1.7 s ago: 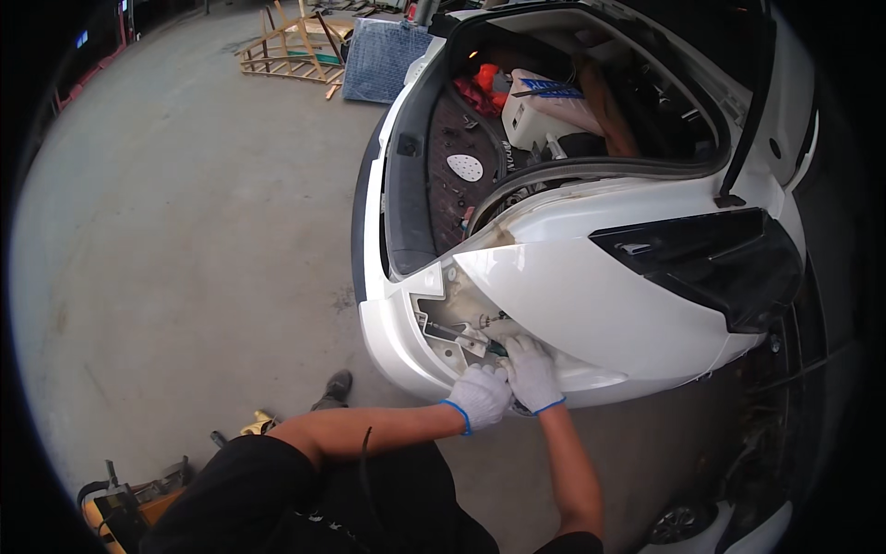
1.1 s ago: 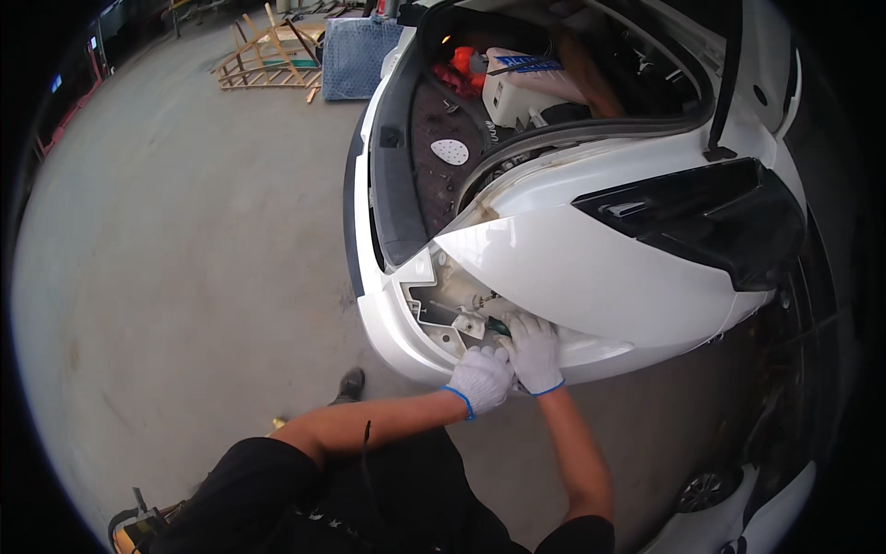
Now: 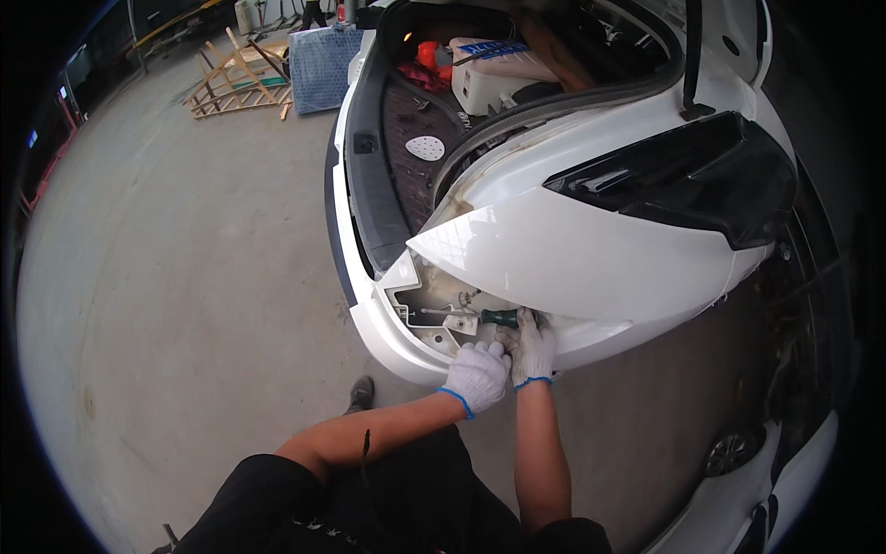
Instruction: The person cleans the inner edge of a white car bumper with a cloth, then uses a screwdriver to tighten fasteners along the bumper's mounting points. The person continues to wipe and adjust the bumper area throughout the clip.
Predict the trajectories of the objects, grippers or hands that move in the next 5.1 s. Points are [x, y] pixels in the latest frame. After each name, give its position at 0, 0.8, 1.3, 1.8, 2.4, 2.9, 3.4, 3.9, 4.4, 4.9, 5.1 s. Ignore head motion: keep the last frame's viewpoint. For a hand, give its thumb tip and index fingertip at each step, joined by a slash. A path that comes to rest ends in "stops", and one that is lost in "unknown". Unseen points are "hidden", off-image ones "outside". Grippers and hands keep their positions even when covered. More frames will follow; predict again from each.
right hand: [526, 306]/[521, 305] [521, 309]/[518, 304] [523, 310]/[523, 304] [520, 311]/[514, 310] [515, 302]/[517, 299] [516, 306]/[529, 298] [517, 306]/[524, 298] [509, 312]/[518, 299] [520, 307]/[526, 305] [519, 313]/[528, 303] [517, 316]/[520, 306]

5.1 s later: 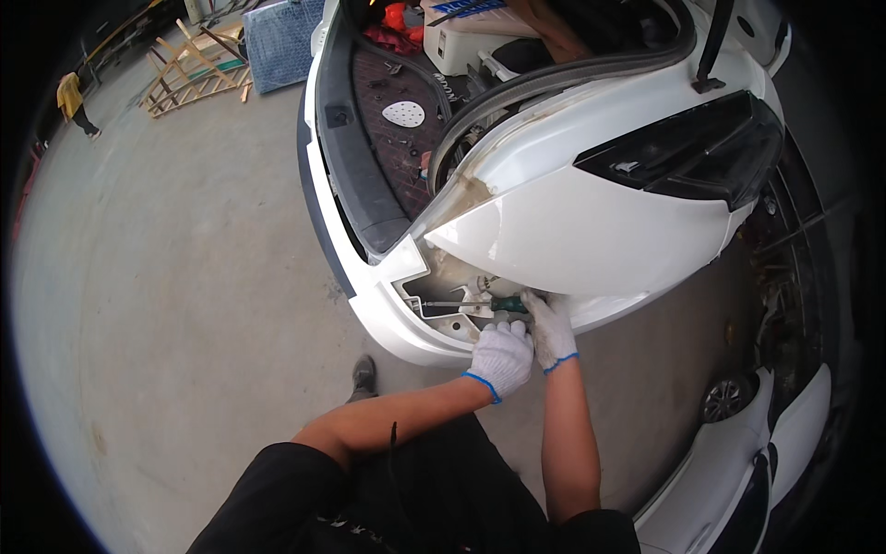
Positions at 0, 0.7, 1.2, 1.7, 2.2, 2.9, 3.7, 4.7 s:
right hand: [529, 290]/[529, 278] [523, 294]/[524, 279] [525, 296]/[520, 285] [521, 290]/[522, 277] [519, 299]/[515, 286] [520, 293]/[518, 284] [519, 289]/[519, 280] [504, 299]/[503, 282]

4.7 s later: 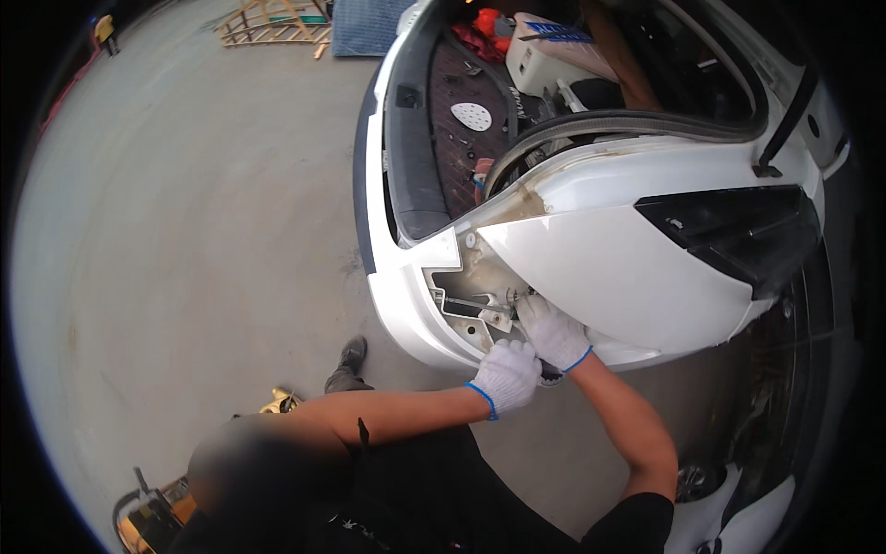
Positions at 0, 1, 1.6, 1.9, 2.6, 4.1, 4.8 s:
green-handled screwdriver: [498, 309] [492, 298] [493, 303] [497, 307] [550, 346] [564, 405] [498, 313]
left hand: [528, 376]/[526, 367] [531, 361]/[524, 355] [527, 353]/[520, 347] [540, 354]/[528, 347] [536, 381]/[531, 369] [532, 394]/[519, 388] [537, 386]/[528, 381]
right hand: [521, 318]/[524, 301] [489, 311]/[501, 296] [527, 320]/[516, 293] [516, 307]/[503, 284] [568, 370]/[567, 345] [560, 410]/[562, 404] [505, 327]/[520, 313]

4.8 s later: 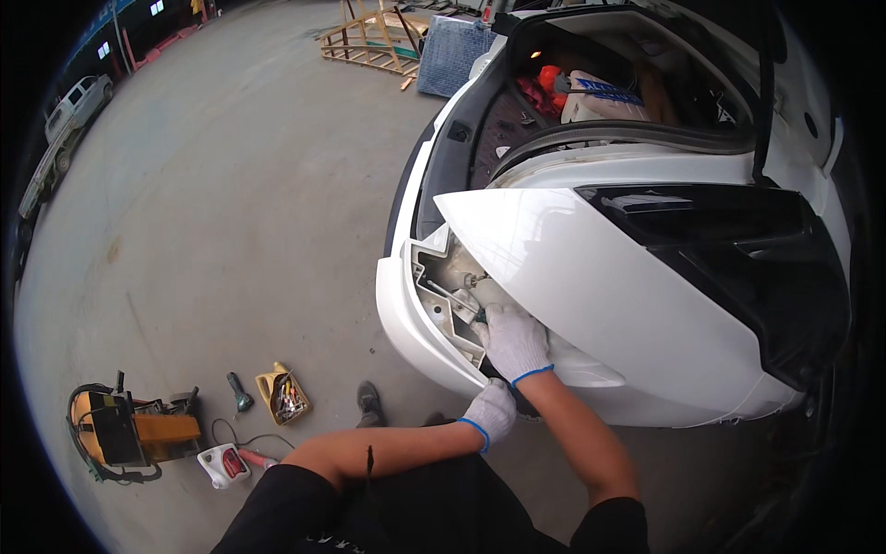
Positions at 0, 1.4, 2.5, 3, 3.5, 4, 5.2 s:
left hand: [505, 411]/[499, 405] [505, 412]/[504, 399] [504, 410]/[497, 402] [509, 409]/[503, 400] [507, 398]/[502, 395] [523, 369]/[516, 366] [532, 375]/[525, 373]
right hand: [476, 326]/[494, 320] [479, 318]/[491, 296] [455, 304]/[482, 296] [487, 313]/[487, 287] [468, 308]/[473, 286] [483, 297]/[508, 295] [488, 307]/[505, 290]

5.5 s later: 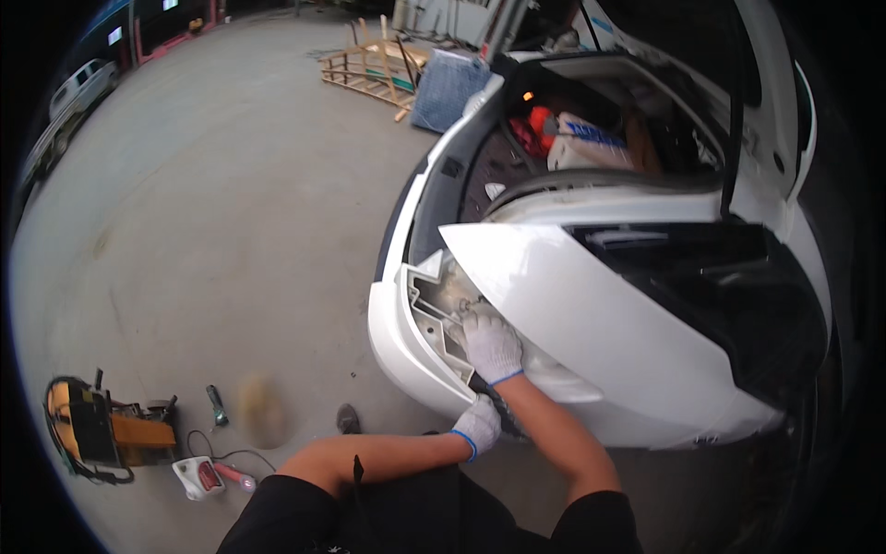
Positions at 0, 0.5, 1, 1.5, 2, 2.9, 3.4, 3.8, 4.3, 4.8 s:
left hand: [491, 428]/[484, 422] [480, 431]/[479, 421] [480, 428]/[484, 417] [483, 430]/[485, 417] [486, 431]/[483, 422] [485, 439]/[486, 430] [484, 439]/[488, 427] [478, 436]/[482, 424] stops
right hand: [453, 330]/[472, 320] [443, 321]/[462, 323] [457, 327]/[468, 319] [445, 324]/[467, 319] [451, 329]/[473, 315] [453, 337]/[474, 338] [448, 335]/[471, 336] [445, 338]/[465, 339] [448, 332]/[466, 334] [445, 329]/[450, 325]

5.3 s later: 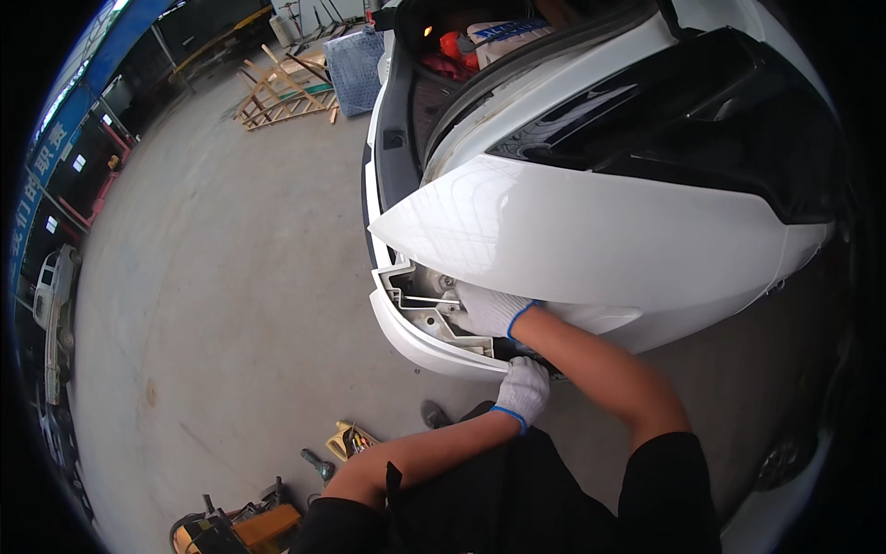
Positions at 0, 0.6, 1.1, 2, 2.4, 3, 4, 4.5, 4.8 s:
right hand: [448, 310]/[460, 292] [456, 301]/[458, 282] [450, 305]/[461, 282] [474, 311]/[462, 284] [472, 314]/[475, 291] [466, 298]/[470, 293] [460, 294]/[464, 291] [451, 299]/[455, 297] [460, 296]/[467, 297]

